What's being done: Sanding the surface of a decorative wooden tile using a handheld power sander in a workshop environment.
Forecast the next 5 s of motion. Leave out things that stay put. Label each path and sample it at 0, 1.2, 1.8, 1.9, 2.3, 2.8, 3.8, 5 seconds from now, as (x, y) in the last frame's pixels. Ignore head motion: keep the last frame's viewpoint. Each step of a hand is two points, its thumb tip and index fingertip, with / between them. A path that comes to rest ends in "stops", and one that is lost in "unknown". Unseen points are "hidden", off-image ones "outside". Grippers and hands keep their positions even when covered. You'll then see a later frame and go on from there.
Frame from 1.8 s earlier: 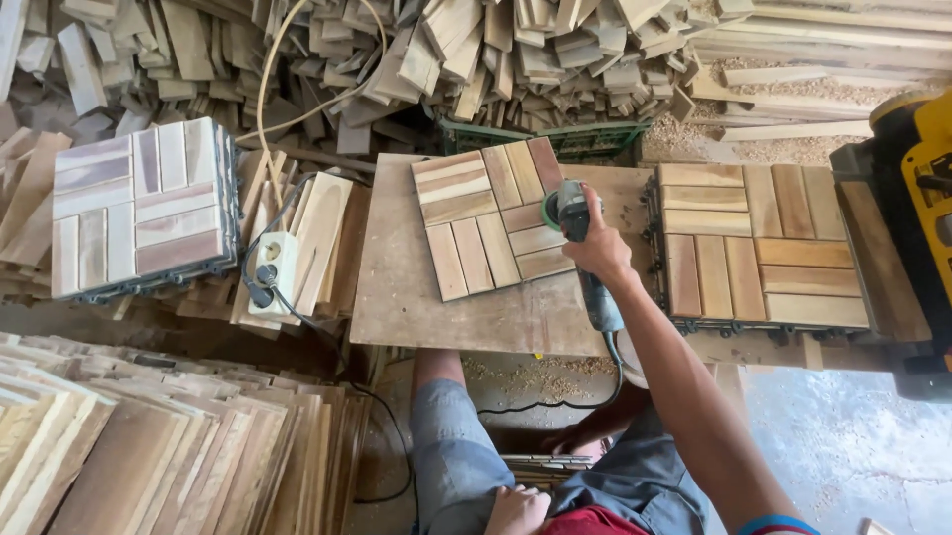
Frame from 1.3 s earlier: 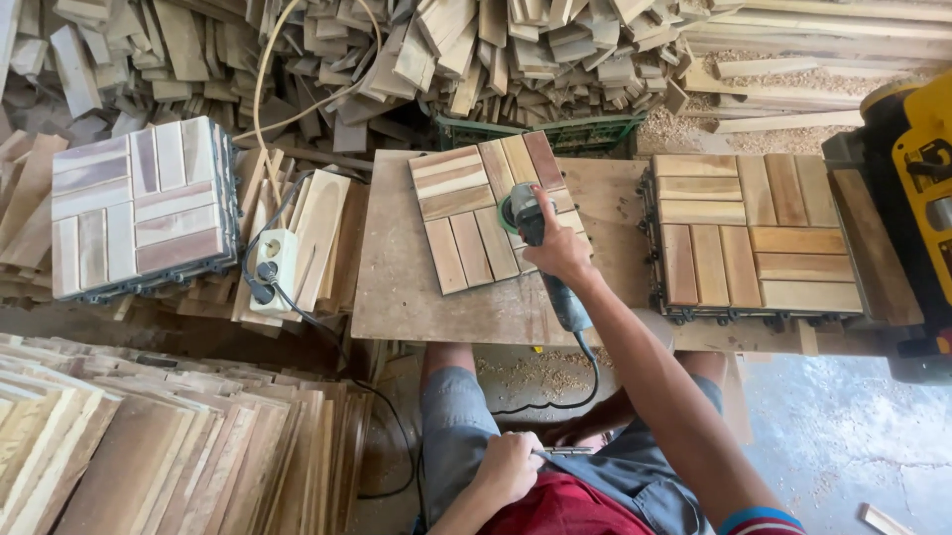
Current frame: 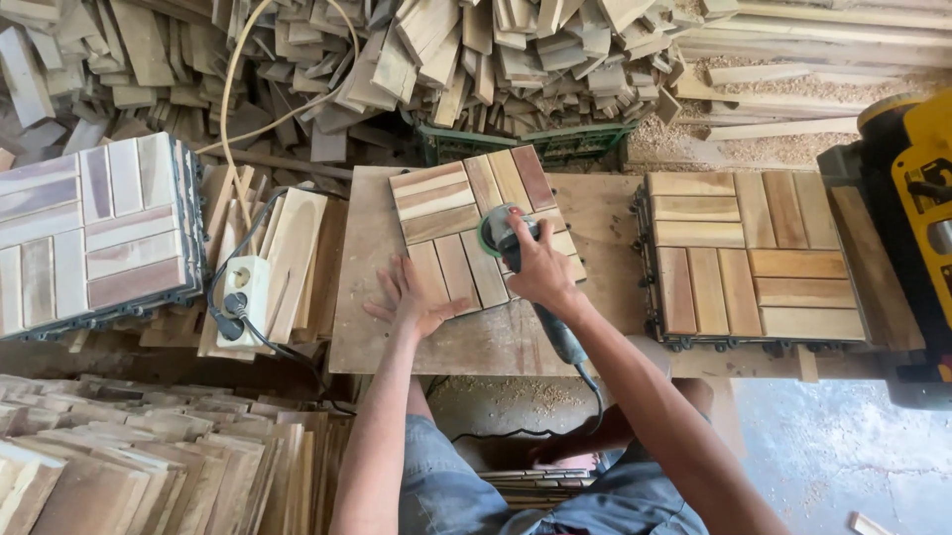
corded handheld power sander with green disc: (533, 284) (578, 264) (527, 276) (528, 274) (586, 262) (531, 273) (594, 262) (575, 273)
right hand: (518, 280)/(511, 215) (556, 251)/(556, 203) (504, 263)/(498, 217) (506, 261)/(500, 216) (563, 244)/(569, 197) (508, 258)/(503, 214) (574, 247)/(580, 195) (550, 251)/(555, 208)

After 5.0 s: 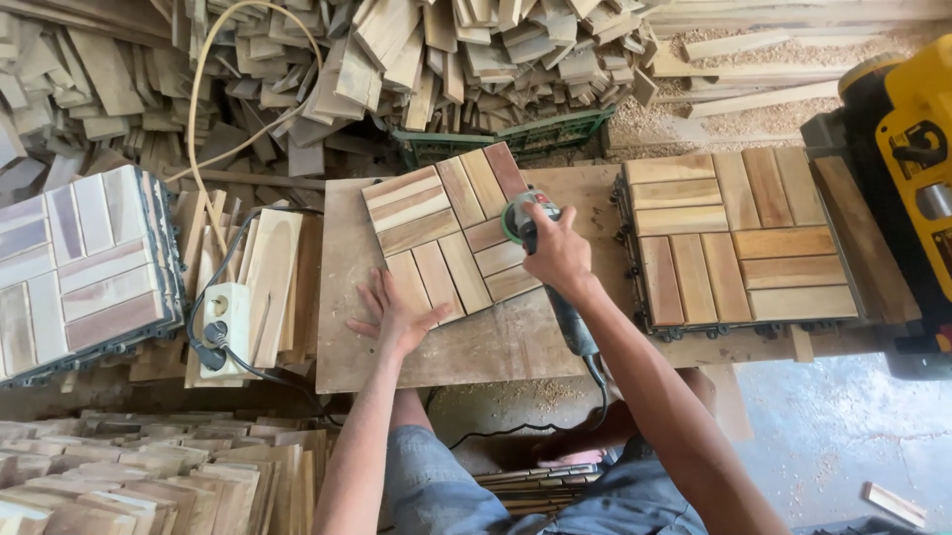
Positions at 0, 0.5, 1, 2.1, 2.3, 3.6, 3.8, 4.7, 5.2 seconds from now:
corded handheld power sander with green disc: (553, 273) (541, 288) (545, 285) (563, 293) (579, 282) (578, 300) (556, 308) (574, 312) (556, 321)
right hand: (526, 253)/(527, 209) (516, 277)/(509, 222) (526, 271)/(517, 219) (538, 274)/(536, 223) (558, 267)/(562, 212) (554, 282)/(557, 231) (529, 289)/(531, 240) (548, 291)/(547, 245) (529, 300)/(525, 256)

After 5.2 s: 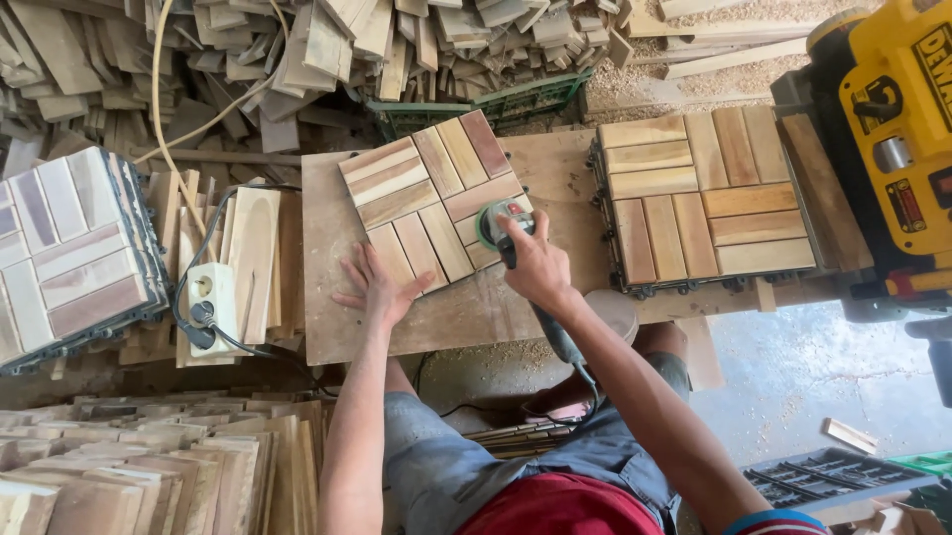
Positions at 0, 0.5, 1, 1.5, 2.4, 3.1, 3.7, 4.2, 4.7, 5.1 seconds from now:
corded handheld power sander with green disc: (533, 282) (546, 287) (549, 281) (525, 292) (523, 301) (532, 295) (522, 300) (509, 307) (552, 287) (513, 302)
right hand: (506, 263)/(501, 220) (518, 274)/(513, 226) (525, 265)/(523, 216) (501, 281)/(493, 236) (498, 290)/(490, 245) (507, 278)/(505, 232) (496, 283)/(492, 239) (481, 293)/(475, 247) (528, 270)/(529, 222) (485, 287)/(477, 241)

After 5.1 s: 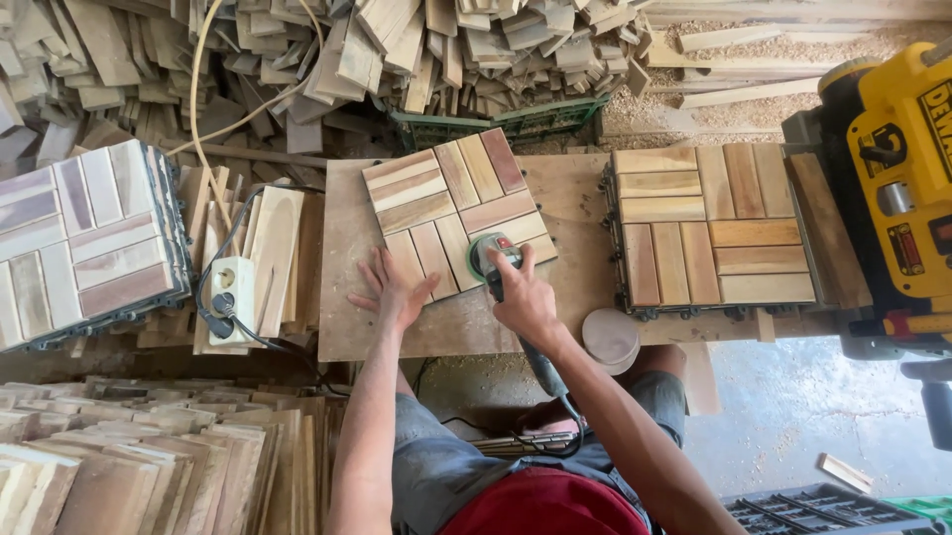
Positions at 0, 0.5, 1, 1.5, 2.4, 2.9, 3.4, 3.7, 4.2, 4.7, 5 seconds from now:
corded handheld power sander with green disc: (521, 314) (546, 303) (527, 309) (552, 302) (558, 304) (554, 304) (559, 306) (563, 305) (571, 303) (573, 296) (534, 304)
right hand: (494, 297)/(491, 253) (522, 283)/(522, 238) (502, 297)/(500, 250) (528, 289)/(529, 237) (537, 290)/(538, 239) (535, 291)/(535, 240) (538, 290)/(540, 240) (541, 290)/(544, 239) (550, 287)/(551, 236) (551, 278)/(555, 230) (512, 290)/(508, 245)

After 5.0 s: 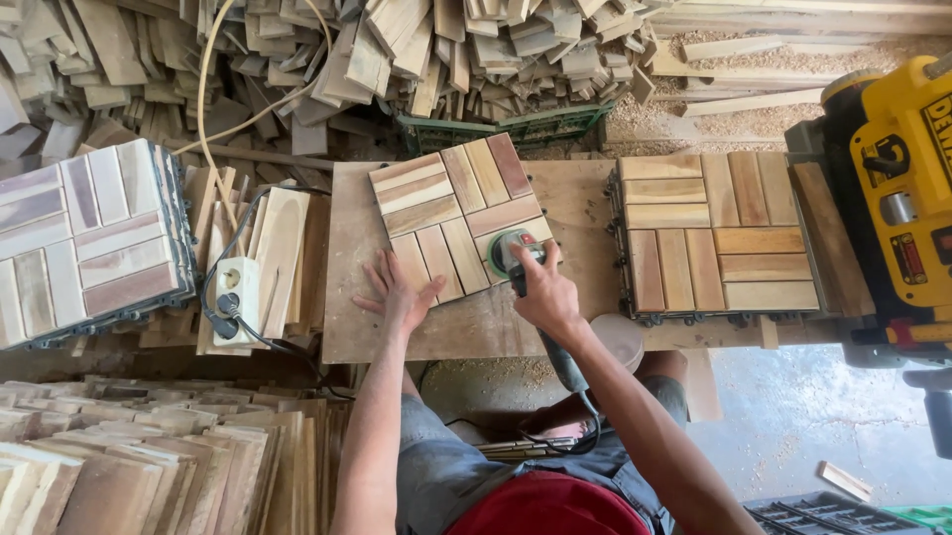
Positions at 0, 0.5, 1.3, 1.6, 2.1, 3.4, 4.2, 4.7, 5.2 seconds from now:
corded handheld power sander with green disc: (538, 309) (561, 309) (533, 321) (542, 316) (555, 299) (522, 298) (518, 296) (559, 278) (530, 290)
right hand: (516, 295)/(514, 251) (537, 292)/(538, 248) (509, 307)/(505, 263) (520, 302)/(517, 260) (532, 279)/(535, 238) (500, 282)/(496, 241) (495, 281)/(489, 238) (536, 260)/(538, 216) (507, 271)/(504, 229)

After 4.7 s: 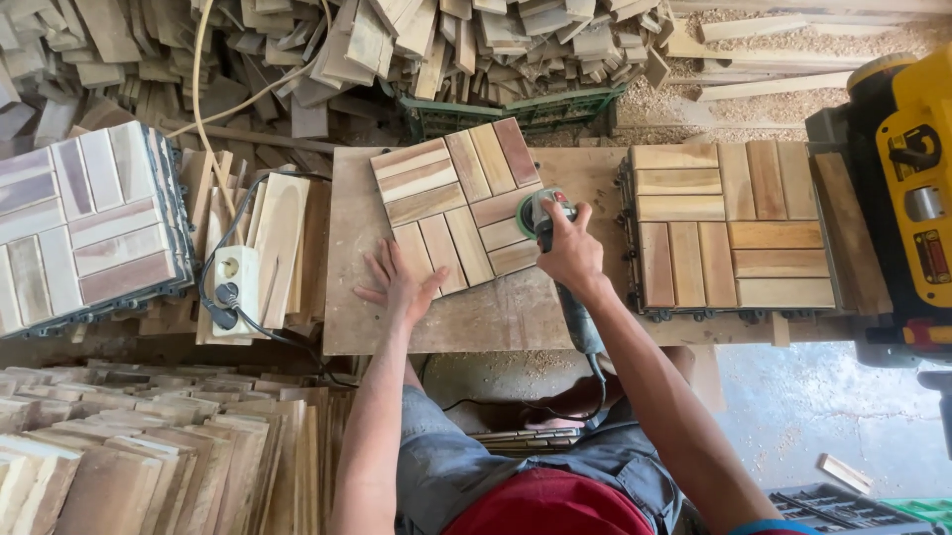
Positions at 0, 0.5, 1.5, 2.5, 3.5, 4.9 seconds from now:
corded handheld power sander with green disc: (564, 272) (534, 283) (552, 280) (555, 283) (529, 281) (529, 259)
right hand: (540, 252)/(544, 207) (511, 263)/(508, 220) (530, 261)/(531, 214) (534, 266)/(533, 216) (508, 264)/(503, 221) (506, 244)/(500, 197)

